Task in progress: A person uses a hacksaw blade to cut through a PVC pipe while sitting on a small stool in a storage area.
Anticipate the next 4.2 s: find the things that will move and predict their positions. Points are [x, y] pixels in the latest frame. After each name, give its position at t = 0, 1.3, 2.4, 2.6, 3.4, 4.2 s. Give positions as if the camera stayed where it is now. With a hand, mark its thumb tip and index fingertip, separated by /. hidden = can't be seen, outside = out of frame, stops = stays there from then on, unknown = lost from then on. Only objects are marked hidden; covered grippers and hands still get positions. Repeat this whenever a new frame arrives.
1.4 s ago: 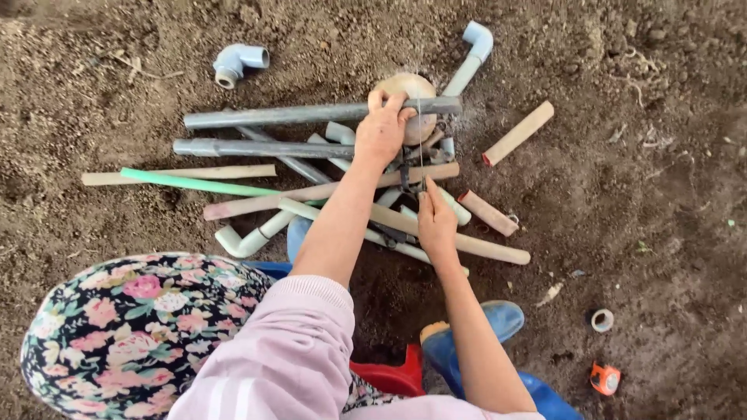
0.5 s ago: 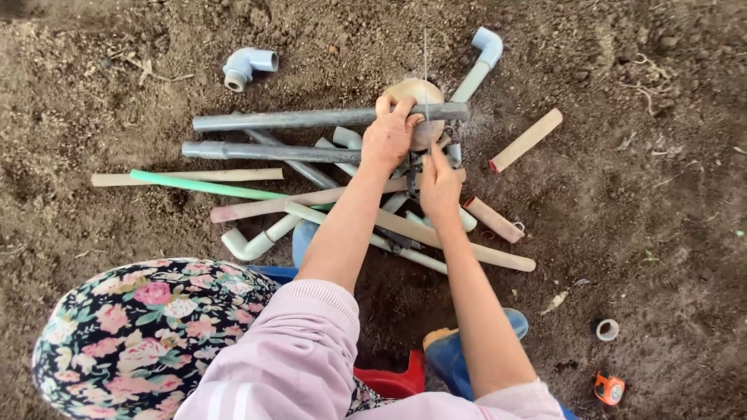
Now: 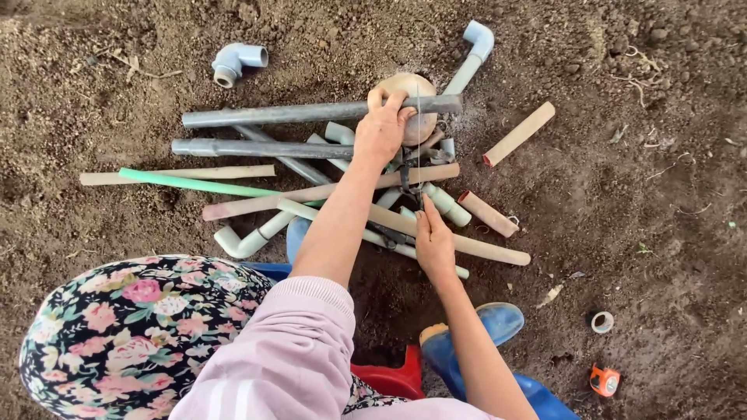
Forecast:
thin hacksaw blade: [419, 147] [421, 145] [422, 130] [420, 72] [422, 133] [423, 143]
right hand: [421, 214]/[425, 194] [426, 209]/[429, 191] [430, 192]/[433, 174] [423, 132]/[427, 118] [430, 198]/[432, 180] [428, 213]/[431, 194]

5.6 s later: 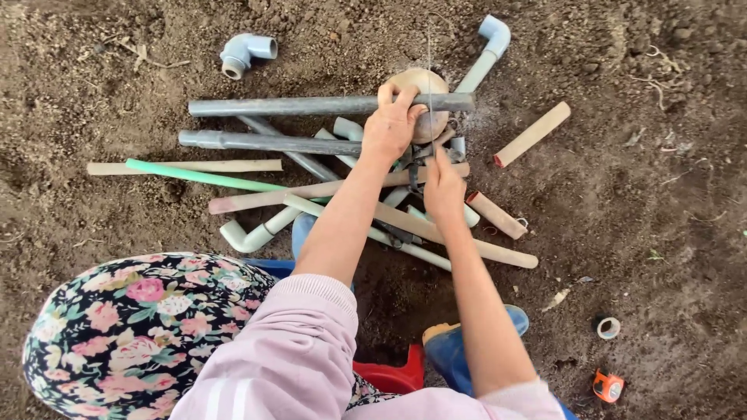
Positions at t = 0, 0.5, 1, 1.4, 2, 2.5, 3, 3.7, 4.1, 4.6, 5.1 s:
thin hacksaw blade: [431, 96] [431, 116] [430, 114] [431, 75] [442, 137] [344, 138] [426, 123] [440, 104] [439, 67] [438, 84] [440, 82]
long dark grey PVC pipe: [331, 105] [332, 107] [330, 104] [334, 106] [340, 106] [230, 136] [329, 94] [347, 101] stops
left hand: [426, 106]/[417, 95] [427, 106]/[420, 95] [426, 106]/[417, 93] [427, 104]/[420, 93] [434, 104]/[423, 96] [325, 109]/[301, 104] [416, 93]/[398, 79] [433, 103]/[416, 89] stops
right hand: [430, 159]/[436, 143] [434, 183]/[437, 164] [434, 181]/[438, 165] [427, 139]/[436, 121] [444, 197]/[447, 180] [365, 189]/[364, 174] [436, 179]/[434, 164] [445, 168]/[445, 153] [440, 131]/[445, 116] [442, 153]/[442, 139] [441, 150]/[444, 134]

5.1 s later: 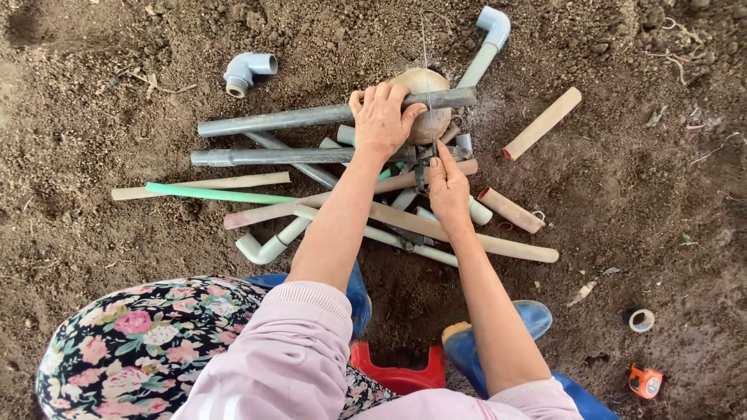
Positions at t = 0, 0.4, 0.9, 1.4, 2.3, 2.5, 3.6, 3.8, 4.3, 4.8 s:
thin hacksaw blade: [428, 89] [431, 118] [425, 91] [428, 117] [429, 151] [425, 118] [420, 78] [426, 137] [418, 84] [426, 134]
right hand: [434, 158]/[438, 140] [440, 187]/[441, 170] [433, 160]/[436, 141] [437, 183]/[439, 167] [434, 218]/[441, 198] [435, 181]/[437, 160] [423, 145]/[432, 124] [432, 207]/[439, 185] [423, 143]/[432, 124] [432, 205]/[438, 183]

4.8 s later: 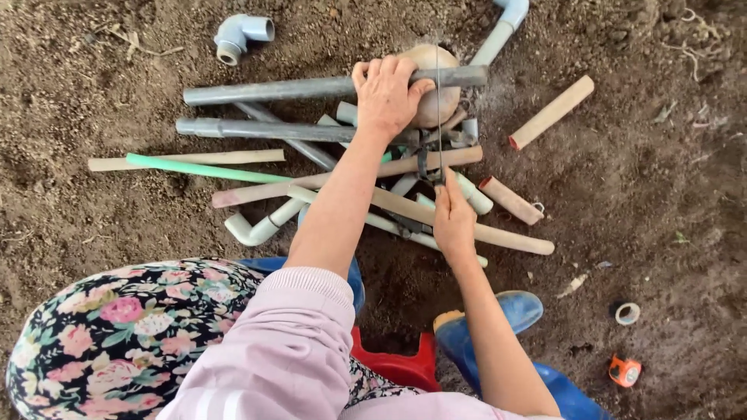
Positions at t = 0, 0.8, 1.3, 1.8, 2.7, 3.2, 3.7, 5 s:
thin hacksaw blade: [439, 114] [434, 42] [438, 115] [436, 48] [437, 48] [444, 110] [439, 81] [442, 127]
left hand: [429, 79]/[414, 73] [429, 82]/[410, 69] [430, 83]/[410, 68] [431, 84]/[411, 70] [430, 78]/[414, 69] [437, 92]/[417, 76] [435, 87]/[415, 72] [434, 86]/[414, 74]
right hand: [441, 191]/[448, 168] [436, 120]/[443, 98] [444, 190]/[449, 170] [433, 121]/[444, 98] [438, 120]/[443, 96] [451, 181]/[455, 161] [445, 161]/[449, 137] [450, 203]/[454, 181]

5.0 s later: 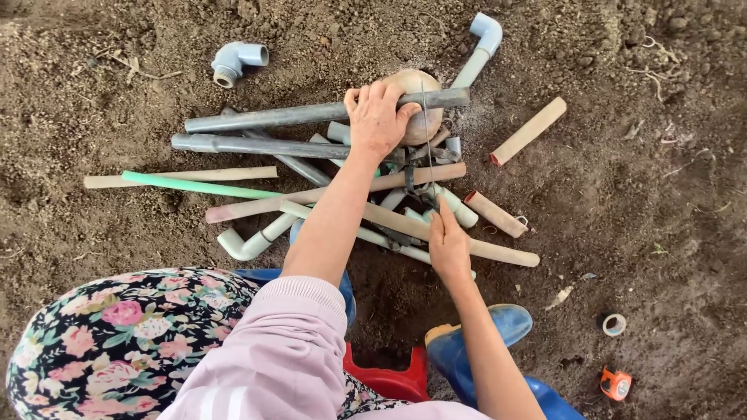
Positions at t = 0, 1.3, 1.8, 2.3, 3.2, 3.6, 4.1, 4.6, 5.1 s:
thin hacksaw blade: [427, 144] [420, 62] [428, 142] [421, 65] [421, 71] [425, 114] [423, 98] [423, 107] [420, 89]
right hand: [436, 214]/[440, 193] [427, 130]/[431, 110] [438, 215]/[441, 189] [427, 134]/[431, 113] [427, 144]/[433, 121] [434, 187]/[435, 164] [435, 166]/[435, 142] [430, 181]/[432, 156] [428, 160]/[432, 135]

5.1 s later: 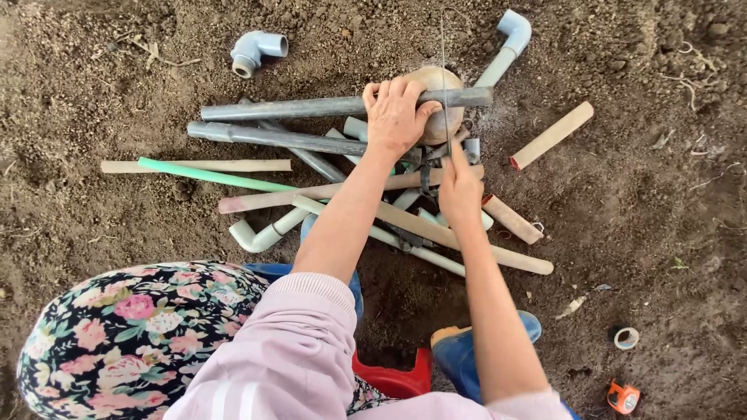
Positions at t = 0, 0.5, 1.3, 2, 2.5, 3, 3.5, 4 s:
thin hacksaw blade: [445, 89] [446, 128] [445, 70] [443, 86] [444, 94] [444, 127] [444, 70] [444, 155]
right hand: [448, 162]/[454, 136] [447, 203]/[457, 176] [444, 141]/[453, 117] [445, 154]/[454, 135] [445, 168]/[452, 143] [445, 197]/[453, 177] [443, 140]/[450, 118] [445, 231]/[452, 206]

